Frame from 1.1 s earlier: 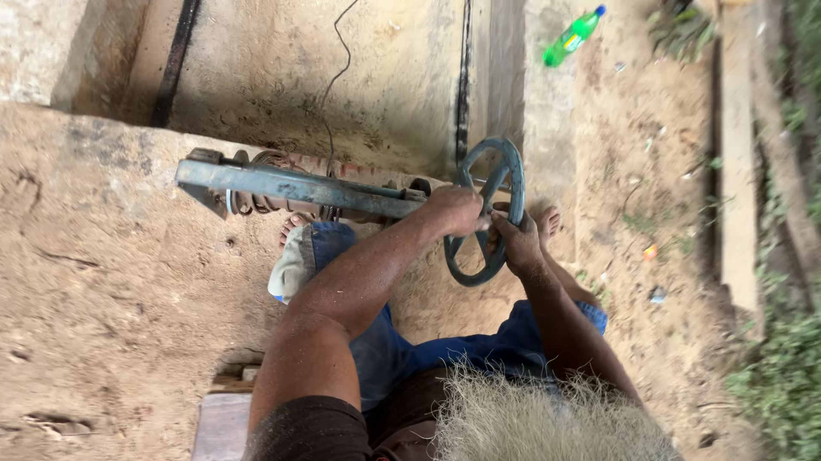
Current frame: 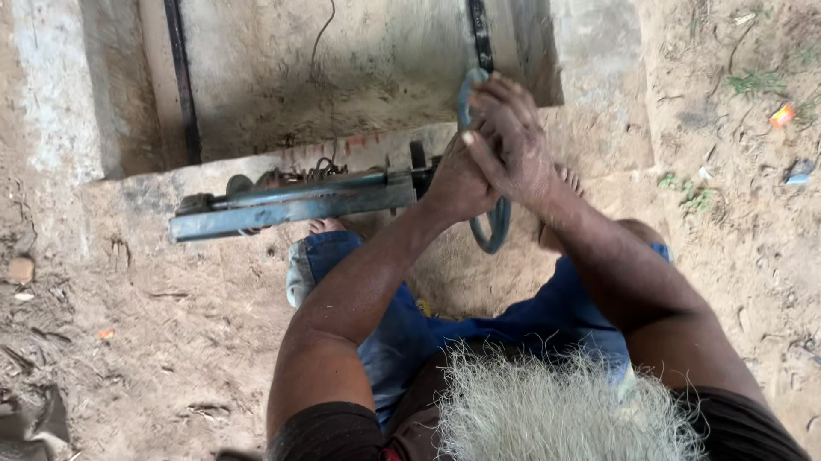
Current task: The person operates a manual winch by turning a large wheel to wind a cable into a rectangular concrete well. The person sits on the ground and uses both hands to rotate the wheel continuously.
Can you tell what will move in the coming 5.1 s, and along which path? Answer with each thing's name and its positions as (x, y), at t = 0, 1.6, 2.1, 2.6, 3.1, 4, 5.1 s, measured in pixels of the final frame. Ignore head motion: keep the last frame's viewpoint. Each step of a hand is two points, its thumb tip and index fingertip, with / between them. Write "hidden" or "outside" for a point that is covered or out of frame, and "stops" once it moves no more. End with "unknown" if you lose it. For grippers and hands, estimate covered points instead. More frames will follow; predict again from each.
blue metal spoked handwheel: (485, 161) (461, 182) (474, 161) (480, 156) (476, 152) (473, 161) (474, 163)
right hand: (466, 135)/(473, 99) (467, 165)/(474, 154) (473, 165)/(498, 109) (463, 141)/(479, 100) (456, 147)/(459, 105) (451, 156)/(449, 123) (460, 144)/(457, 119)

